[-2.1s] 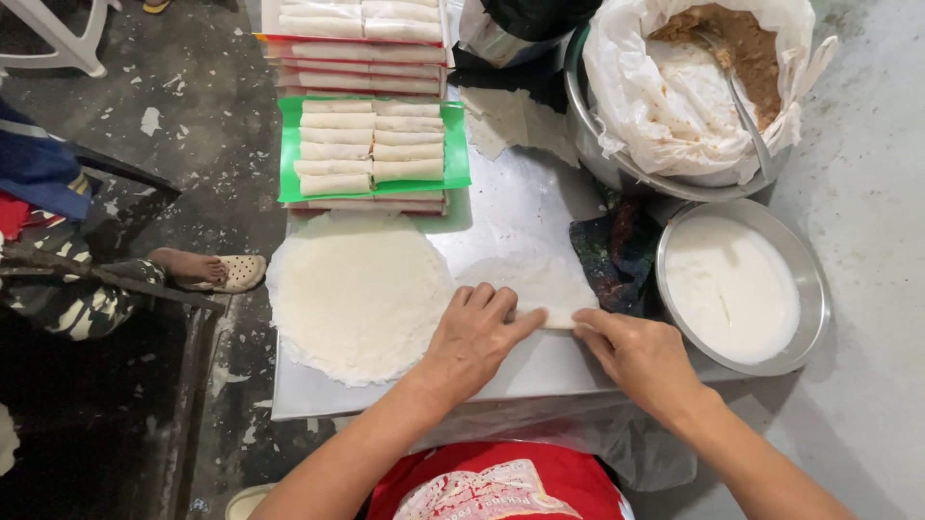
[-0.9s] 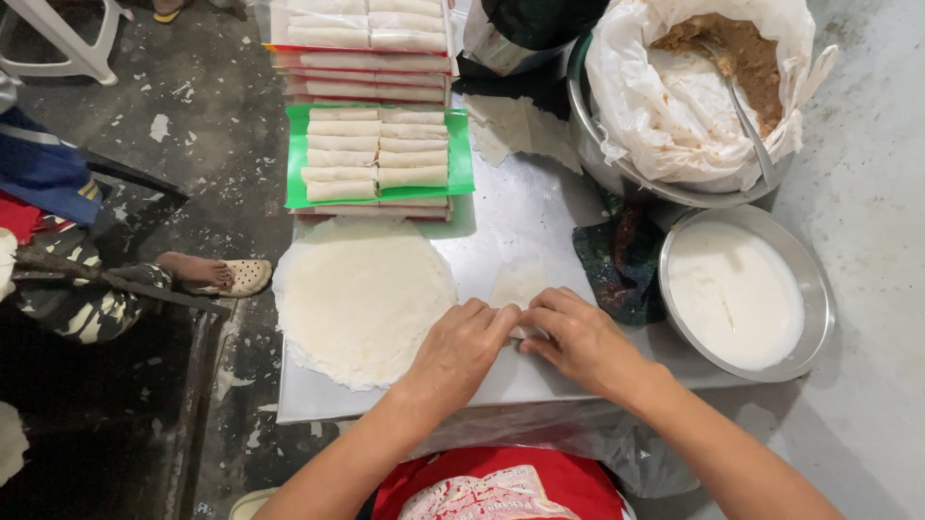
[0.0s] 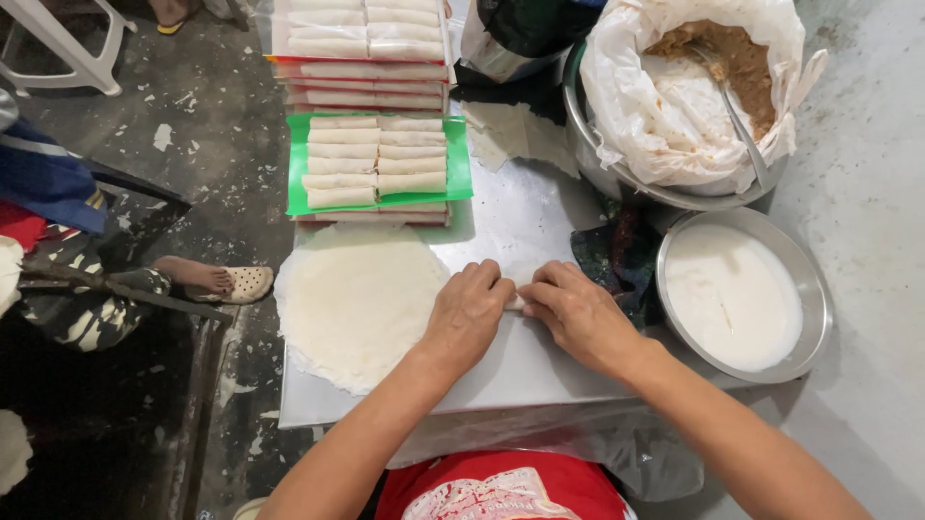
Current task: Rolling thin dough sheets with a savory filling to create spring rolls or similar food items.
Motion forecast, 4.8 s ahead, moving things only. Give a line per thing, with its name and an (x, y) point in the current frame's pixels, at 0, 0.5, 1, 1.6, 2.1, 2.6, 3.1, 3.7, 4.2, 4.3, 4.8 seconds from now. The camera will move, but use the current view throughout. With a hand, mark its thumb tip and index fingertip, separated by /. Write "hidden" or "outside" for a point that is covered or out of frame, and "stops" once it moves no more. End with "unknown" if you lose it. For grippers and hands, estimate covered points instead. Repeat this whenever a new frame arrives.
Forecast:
single spring roll: (516, 300) (518, 286) (520, 271) (517, 264) (472, 192) (407, 204) (409, 202) (533, 336) hidden hidden hidden
green plastic sheet: (379, 163) (379, 163) (379, 163) (379, 163) (379, 163) (379, 163) (375, 168) (499, 293) stops
batch of spring rolls: (377, 160) (377, 160) (377, 160) (377, 160) (377, 160) (377, 160) (374, 165) (500, 293) stops
left hand: (501, 292)/(498, 299) (494, 289)/(496, 290) (494, 280)/(500, 264) (513, 272)/(511, 255) (390, 195)/(398, 175) (393, 187)/(391, 189) (382, 197)/(388, 179) (329, 218)/(325, 187) outside outside outside
right hand: (525, 306)/(527, 304) (535, 292)/(526, 288) (534, 281)/(529, 276) (524, 275)/(521, 259) (489, 201)/(490, 179) (430, 205)/(424, 200) (456, 173)/(474, 156) (589, 328)/(591, 287) (460, 349)/(462, 264) stops

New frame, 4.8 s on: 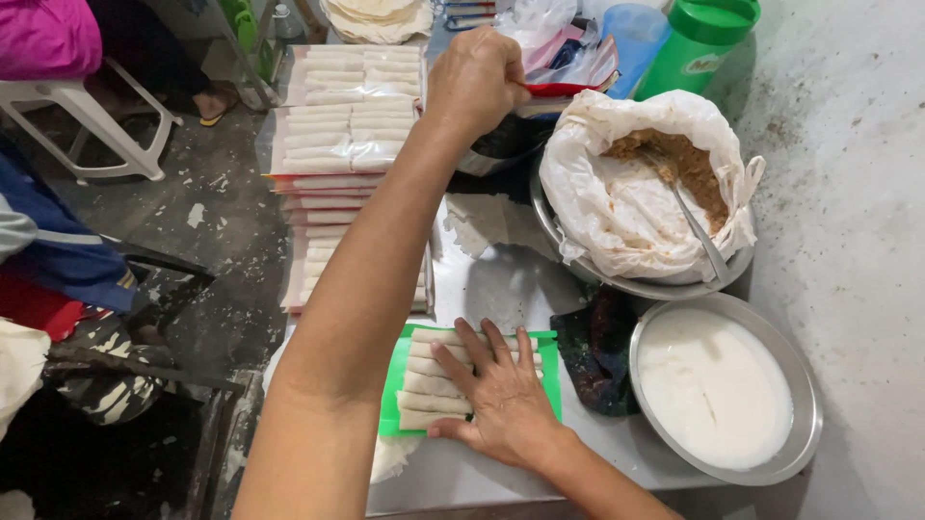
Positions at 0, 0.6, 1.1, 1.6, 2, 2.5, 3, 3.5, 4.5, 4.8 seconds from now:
green plastic sheet: (470, 381) (470, 381) (470, 381) (470, 383) (479, 417) (598, 475) (579, 469) outside (533, 505) (534, 489)
batch of spring rolls: (468, 380) (468, 380) (468, 380) (467, 382) (471, 414) (603, 478) (585, 474) outside (536, 499) (535, 481)
printed plastic pouch: (556, 90) (564, 77) (570, 58) (607, 16) (405, 295) (444, 364) (450, 390) (462, 388) (449, 382) (434, 379)
left hand: (522, 95)/(511, 86) (543, 89)/(514, 70) (553, 74)/(520, 47) (493, 1)/(486, 5) (429, 328)/(419, 330) (464, 492)/(452, 442) (477, 509)/(468, 479) (451, 462)/(447, 472) (437, 477)/(436, 480) (463, 468)/(461, 463)
right hand: (429, 431)/(432, 349) (432, 442)/(430, 350) (431, 446)/(430, 350) (485, 472)/(441, 347) (496, 475)/(459, 365) outside/(626, 421) outside/(580, 441) outside outside/(526, 460) outside/(531, 446)

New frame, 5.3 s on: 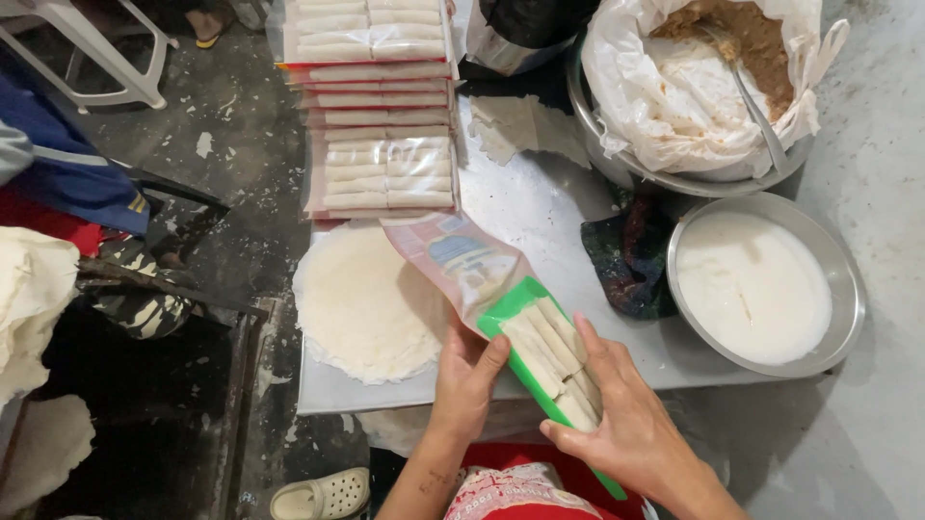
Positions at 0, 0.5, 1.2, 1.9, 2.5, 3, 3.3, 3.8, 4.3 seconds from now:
green plastic sheet: (546, 367) (539, 335) (510, 324) (519, 335) (521, 332) (522, 338) (505, 316) (500, 294) (499, 290)
batch of spring rolls: (554, 364) (547, 332) (512, 323) (519, 325) (519, 322) (522, 327) (500, 302) (499, 279) (496, 277)
printed plastic pouch: (470, 274) (490, 285) (480, 275) (496, 276) (497, 278) (508, 285) (477, 264) (473, 254) (483, 264)
left hand: (503, 335)/(486, 286) (525, 360)/(536, 322) (438, 299)/(512, 268) (451, 301)/(522, 276) (446, 298)/(513, 274) (461, 309)/(529, 282) (412, 294)/(477, 257) (446, 310)/(503, 279) (451, 310)/(510, 272)
right hand: (546, 431)/(576, 310) (544, 399)/(565, 289) (534, 431)/(512, 383) (553, 401)/(550, 338) (559, 426)/(563, 345) (506, 437)/(503, 346) (573, 401)/(582, 313) (561, 347)/(551, 319) (557, 348)/(549, 323)

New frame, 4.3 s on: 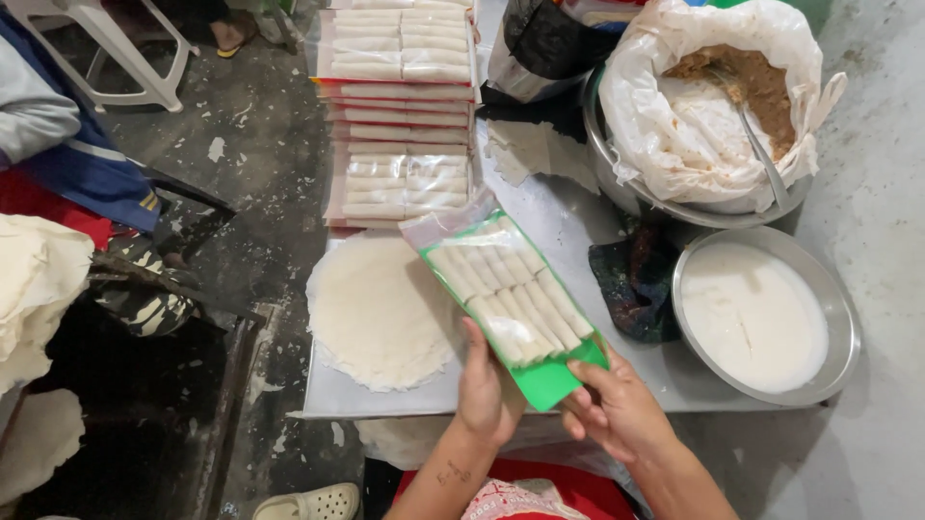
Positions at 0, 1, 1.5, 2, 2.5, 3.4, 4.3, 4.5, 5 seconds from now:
green plastic sheet: (513, 303) (556, 301) (528, 261) (564, 215) (606, 186) (547, 262) stops
batch of spring rolls: (510, 290) (542, 300) (529, 295) (539, 289) (531, 294) (502, 304) (451, 227) (405, 168) (409, 173)
printed plastic pouch: (499, 277) (529, 300) (527, 297) (536, 294) (532, 291) (502, 300) (448, 218) (400, 165) (404, 173)
left hand: (467, 319)/(523, 287) (584, 409)/(593, 421) (507, 320)/(489, 266) (528, 283)/(524, 259) (515, 276)/(517, 265) (494, 255)/(496, 259) (412, 139)/(411, 152) (329, 133)/(324, 126) (333, 148)/(334, 142)
right hand: (566, 363)/(559, 338) (628, 323)/(623, 304) (543, 239)/(504, 226) (572, 146)/(566, 153) (719, 167)/(802, 65) (513, 303)/(505, 293) (567, 280)/(565, 259) (537, 340)/(531, 318) (494, 248)/(485, 214)

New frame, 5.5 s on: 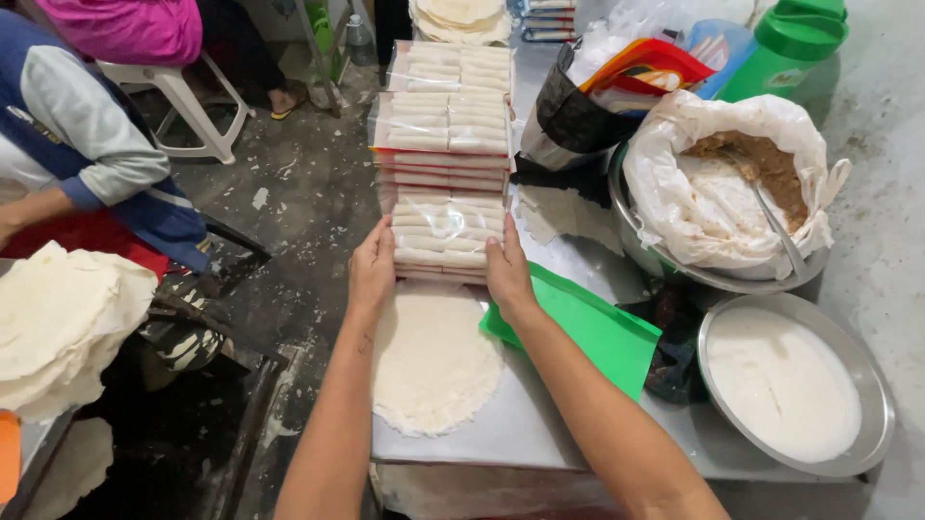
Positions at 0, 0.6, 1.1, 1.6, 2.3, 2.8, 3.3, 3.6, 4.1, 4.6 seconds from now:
green plastic sheet: (575, 332) (575, 332) (575, 332) (575, 332) (575, 332) (575, 332) (587, 295) (457, 223) stops
thin round dough wrapper: (429, 357) (429, 357) (429, 357) (429, 357) (429, 357) (429, 357) (429, 357) (429, 357) (420, 351) (536, 393)
left hand: (386, 233)/(390, 217) (369, 212)/(364, 210) (374, 215)/(378, 224) (376, 211)/(378, 247) (396, 216)/(393, 210) (382, 222)/(376, 218) (378, 225)/(377, 222) (343, 222)/(352, 221) (276, 403)/(283, 386) (528, 491)/(525, 497)
right hand: (490, 239)/(508, 216) (483, 239)/(512, 211) (473, 249)/(497, 214) (473, 249)/(495, 216) (470, 247)/(497, 214) (525, 326)/(537, 262) (621, 359)/(616, 348) (496, 269)/(475, 261) (423, 383)/(429, 385) (580, 346)/(573, 340)

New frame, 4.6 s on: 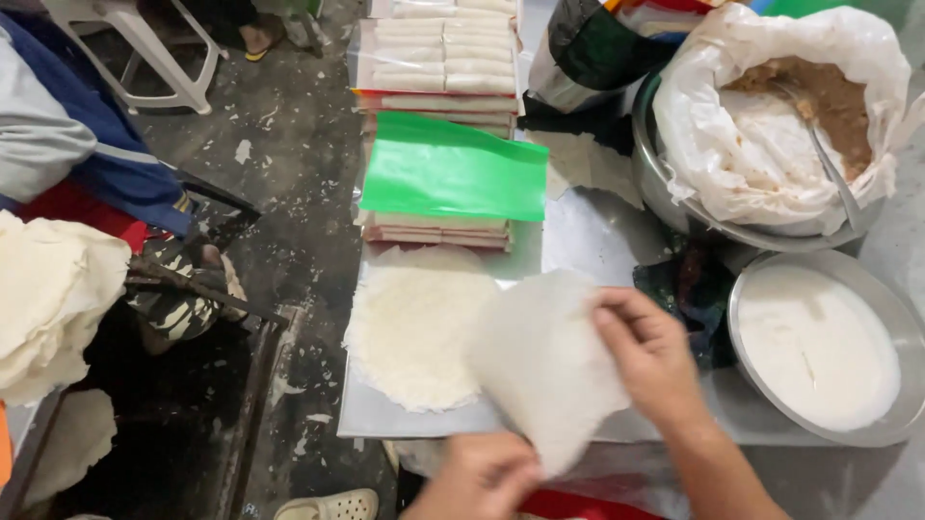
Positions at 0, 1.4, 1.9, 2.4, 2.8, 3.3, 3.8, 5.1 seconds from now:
thin round dough wrapper: (549, 368) (586, 380) stops
white plastic bag of filling: (778, 118) (778, 118) (797, 109) (776, 119) (800, 121) (845, 108) (823, 97) (822, 121)
right hand: (599, 315)/(590, 308) (911, 144)/outside outside (893, 132)/(906, 143) (878, 151)/(895, 158) (919, 111)/outside (909, 102)/outside unknown

